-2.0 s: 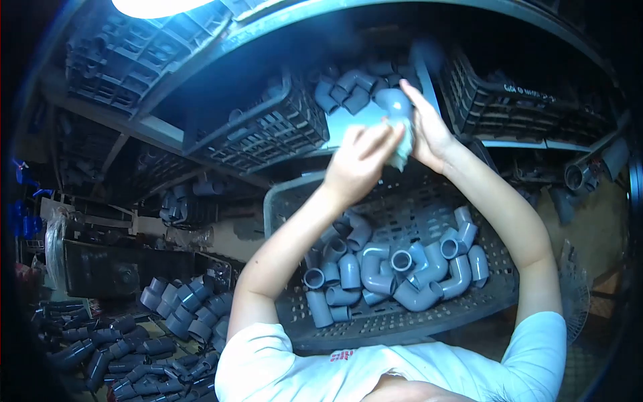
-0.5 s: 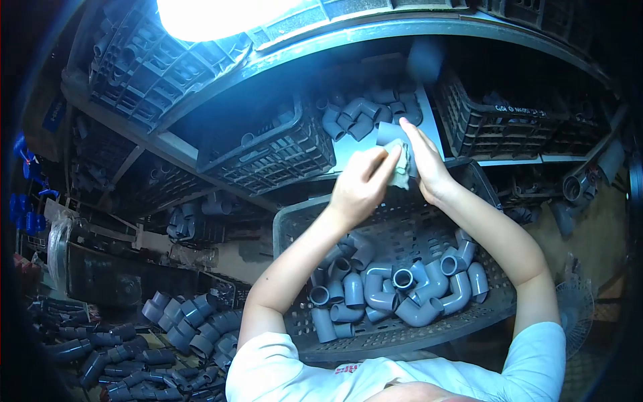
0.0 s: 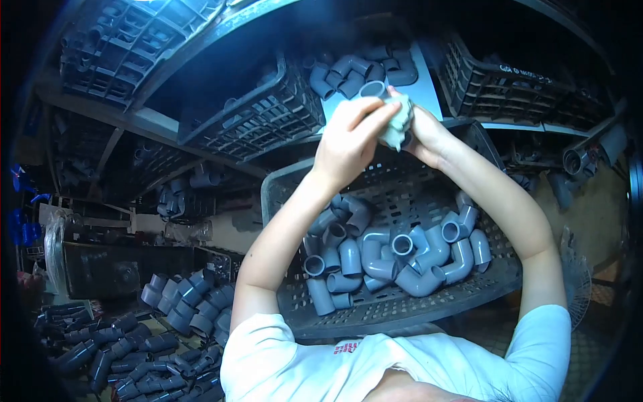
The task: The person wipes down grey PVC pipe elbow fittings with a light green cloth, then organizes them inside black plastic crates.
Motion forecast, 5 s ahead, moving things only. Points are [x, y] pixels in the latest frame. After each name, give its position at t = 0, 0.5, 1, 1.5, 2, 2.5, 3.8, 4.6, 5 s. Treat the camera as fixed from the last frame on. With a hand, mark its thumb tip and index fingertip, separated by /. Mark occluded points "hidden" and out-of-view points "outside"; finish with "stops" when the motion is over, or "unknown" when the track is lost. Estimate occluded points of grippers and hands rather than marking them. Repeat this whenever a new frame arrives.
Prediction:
light green cloth: [396, 122] [385, 115] [414, 141] [401, 123] [392, 123] [390, 126] [379, 122] [393, 128] [417, 143]
grey PVC elbow fitting: [380, 98] [388, 99] [398, 101] [401, 92] [407, 102] [400, 109] [401, 139] [402, 106] [407, 103]
left hand: [372, 129]/[395, 105] [366, 127]/[383, 102] [396, 152]/[418, 137] [383, 132]/[402, 111] [376, 130]/[392, 108] [377, 139]/[401, 120] [363, 134]/[382, 112] [372, 138]/[395, 112] [400, 160]/[425, 142]
right hand: [394, 82]/[377, 103] [397, 77]/[372, 99] [406, 70]/[384, 91] [412, 75]/[390, 85] [408, 90]/[382, 97] [402, 81]/[378, 94] [386, 94]/[371, 122] [409, 71]/[379, 94] [410, 65]/[392, 91]

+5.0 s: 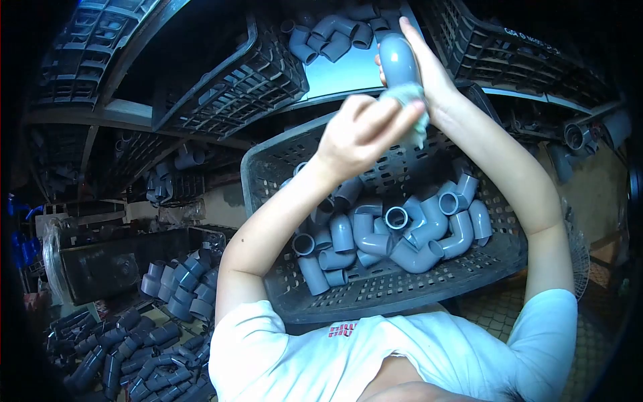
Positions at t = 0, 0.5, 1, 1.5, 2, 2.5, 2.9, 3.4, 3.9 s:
light green cloth: [411, 109] [413, 102] [383, 89] [396, 97] [351, 63] [395, 94] [400, 97] [387, 87] [366, 77]
grey PVC elbow fitting: [398, 63] [390, 63] [360, 63] [370, 58] [369, 86] [382, 45] [380, 51] [369, 65] [387, 84]
left hand: [392, 127]/[420, 108] [386, 122]/[417, 102] [359, 105]/[386, 85] [364, 109]/[393, 93] [337, 81]/[350, 50] [369, 103]/[396, 87] [374, 110]/[400, 90] [366, 108]/[392, 82] [347, 95]/[367, 74]
right hand: [401, 21]/[380, 50] [398, 29]/[373, 57] [373, 42]/[350, 62] [388, 35]/[359, 47] [375, 33]/[349, 45] [394, 22]/[374, 38] [389, 28]/[370, 45] [383, 53]/[366, 67] [377, 50]/[362, 70]

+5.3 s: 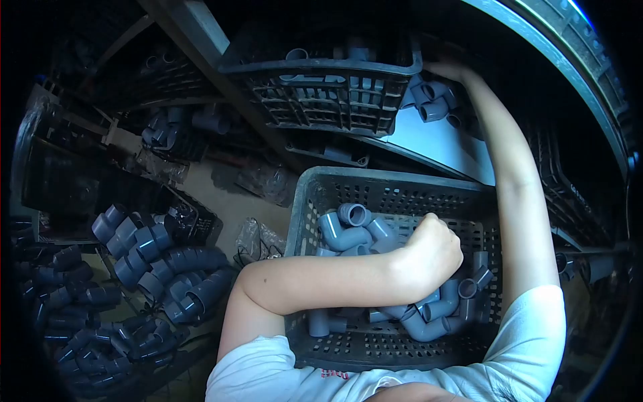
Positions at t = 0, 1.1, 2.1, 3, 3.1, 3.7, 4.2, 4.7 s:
light green cloth: hidden [425, 229] [505, 134] [488, 124] [491, 129] [506, 139] [504, 154] [502, 177]
grey PVC elbow fitting: [430, 289] [430, 289] [498, 153] [480, 136] [478, 138] [494, 151] [503, 143] [496, 144]
left hand: [426, 262]/[427, 259] [412, 220]/[411, 213] [487, 139]/[506, 122] [474, 129]/[498, 115] [473, 131]/[501, 117] [483, 137]/[515, 123] [482, 151]/[509, 144] [480, 175]/[508, 174]
right hand: [415, 65]/[415, 35] outside [510, 126]/[492, 123] [507, 115]/[469, 109] [503, 113]/[465, 108] [524, 121]/[488, 118] [539, 138]/[487, 127] [533, 136]/[486, 127]

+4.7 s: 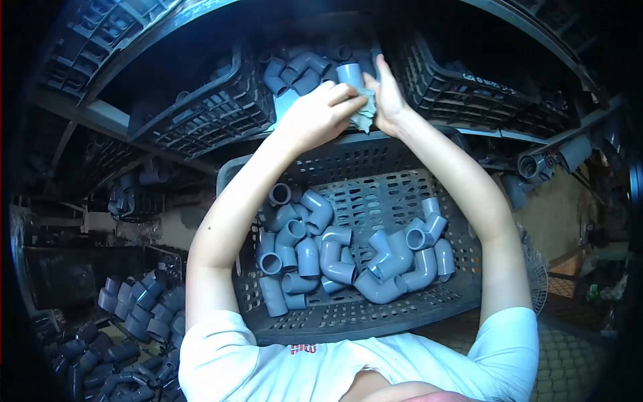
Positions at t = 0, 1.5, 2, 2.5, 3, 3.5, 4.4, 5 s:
light green cloth: [363, 109] [363, 108] [345, 90] [361, 108] [356, 102] [336, 81] [360, 110] [305, 80]
grey PVC elbow fitting: [353, 82] [352, 81] [343, 77] [353, 79] [351, 78] [357, 93] [350, 83] [353, 58]
left hand: [339, 118]/[365, 102] [343, 117]/[368, 97] [325, 98]/[347, 73] [339, 112]/[368, 96] [328, 106]/[362, 93] [320, 95]/[348, 73] [338, 120]/[372, 105] [297, 89]/[302, 73]
right hand: [383, 53]/[341, 73] [363, 66]/[345, 78] [356, 64]/[343, 80] [362, 66]/[345, 79] [359, 66]/[343, 78] [356, 66]/[344, 82] [355, 66]/[341, 83] [340, 54]/[346, 57]

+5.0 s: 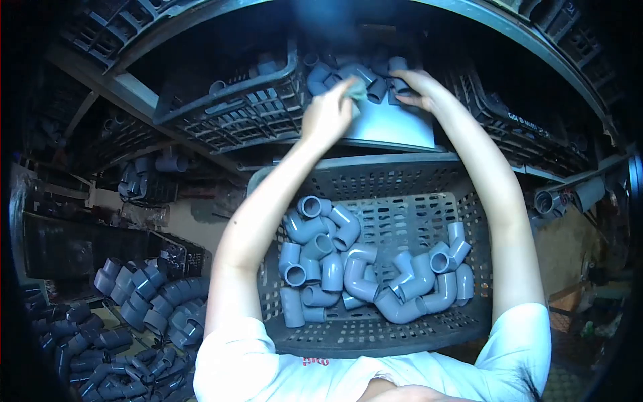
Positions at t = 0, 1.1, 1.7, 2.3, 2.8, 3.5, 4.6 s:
light green cloth: [356, 91] hidden [367, 102] [400, 113] [399, 107] [428, 133] [407, 107]
grey PVC elbow fitting: [421, 279] [421, 279] [390, 224] [411, 106] [411, 112] [412, 103] [423, 108]
left hand: [346, 99]/[352, 83] [381, 93]/[388, 96] [365, 99]/[368, 88] [382, 127]/[398, 100] [376, 116]/[400, 91] [406, 144]/[431, 117] [379, 121]/[410, 92]
right hand: [388, 70]/[392, 74] [399, 248]/[411, 230] [395, 230]/[372, 203] [411, 90]/[392, 96] [416, 91]/[395, 99] [435, 93]/[403, 93] [452, 96]/[417, 103]

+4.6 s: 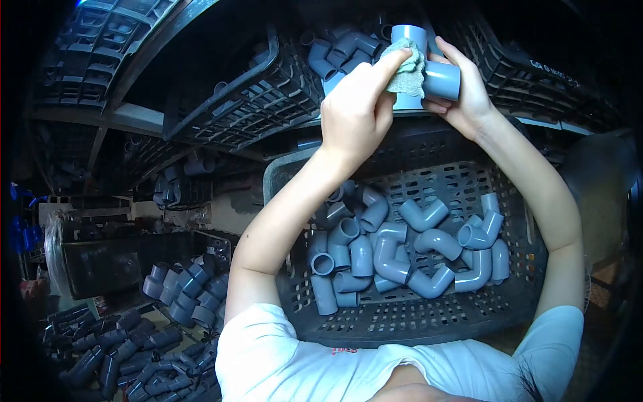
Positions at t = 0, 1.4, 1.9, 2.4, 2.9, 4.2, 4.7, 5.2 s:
light green cloth: [405, 70] [420, 85] [422, 90] [388, 70] [392, 75] [429, 105] [425, 95] [442, 124]
grey PVC elbow fitting: [420, 68] [387, 62] [394, 66] [395, 51] [398, 50] [414, 58] [412, 59] [418, 68]
left hand: [377, 92]/[401, 52] [399, 103]/[419, 70] [395, 105]/[428, 75] [364, 81]/[375, 46] [372, 92]/[376, 65] [397, 106]/[439, 93] [404, 103]/[432, 85] [417, 123]/[454, 115]
right hand: [457, 48]/[416, 63] [430, 38]/[381, 43] [431, 40]/[386, 47] [411, 61]/[399, 44] [401, 79]/[390, 61] [452, 31]/[403, 35] [439, 46]/[399, 60] [416, 63]/[401, 70]

